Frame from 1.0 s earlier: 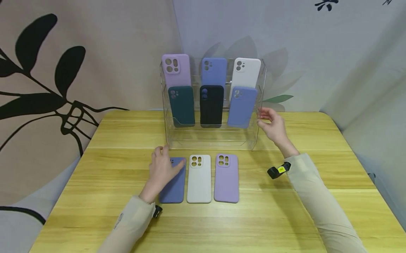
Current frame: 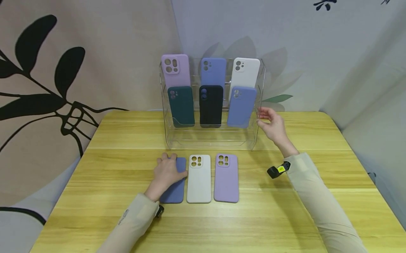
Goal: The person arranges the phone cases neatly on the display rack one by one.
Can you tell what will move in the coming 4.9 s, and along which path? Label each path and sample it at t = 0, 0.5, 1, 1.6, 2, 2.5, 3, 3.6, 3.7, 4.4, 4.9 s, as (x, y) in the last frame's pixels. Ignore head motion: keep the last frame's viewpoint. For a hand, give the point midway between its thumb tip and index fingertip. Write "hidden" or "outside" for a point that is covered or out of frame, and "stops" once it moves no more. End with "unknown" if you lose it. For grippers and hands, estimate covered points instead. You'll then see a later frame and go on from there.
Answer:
blue phone case: (173, 180) (170, 176) (174, 166) (179, 149) (184, 134) (186, 120) (187, 124) (186, 129) stops
left hand: (177, 163) (175, 159) (178, 149) (181, 133) (186, 119) (189, 107) (189, 112) (188, 117) (188, 118) (187, 119) (183, 123)

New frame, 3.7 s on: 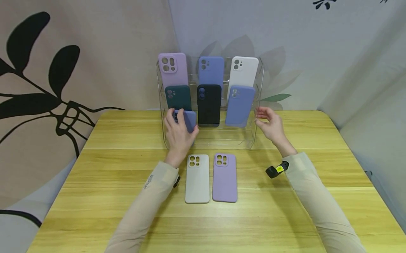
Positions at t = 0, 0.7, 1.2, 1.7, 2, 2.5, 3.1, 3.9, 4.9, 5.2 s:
off-white phone case: (197, 179) (197, 179) (197, 179) (197, 179) (197, 179) (197, 179) (197, 179) (194, 175) (202, 154) (207, 143)
left hand: (186, 118) (185, 119) (181, 123) (188, 145) (192, 157) (197, 167) (200, 166) (198, 161) (204, 141) (208, 130)

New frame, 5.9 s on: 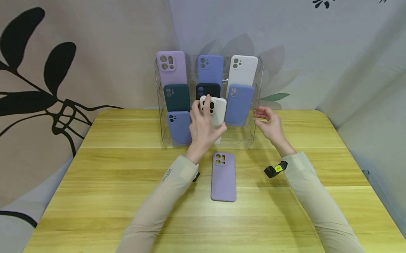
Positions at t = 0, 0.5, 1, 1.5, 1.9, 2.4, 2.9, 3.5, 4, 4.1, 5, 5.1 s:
left hand: (212, 109) (212, 113) (211, 117) (212, 117) (215, 129) (219, 143) (221, 151) (223, 161) (225, 165) (226, 164) (227, 163) (228, 161)

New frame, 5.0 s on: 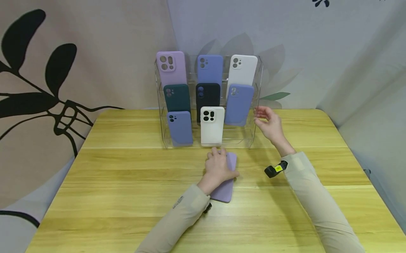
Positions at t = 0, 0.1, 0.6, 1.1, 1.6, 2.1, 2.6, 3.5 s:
lilac phone case: (223, 176) (223, 176) (231, 164) (236, 143) (239, 124) (241, 113) (242, 119) (240, 128)
left hand: (227, 162) (228, 161) (234, 149) (236, 127) (240, 108) (244, 100) (244, 106) (240, 116)

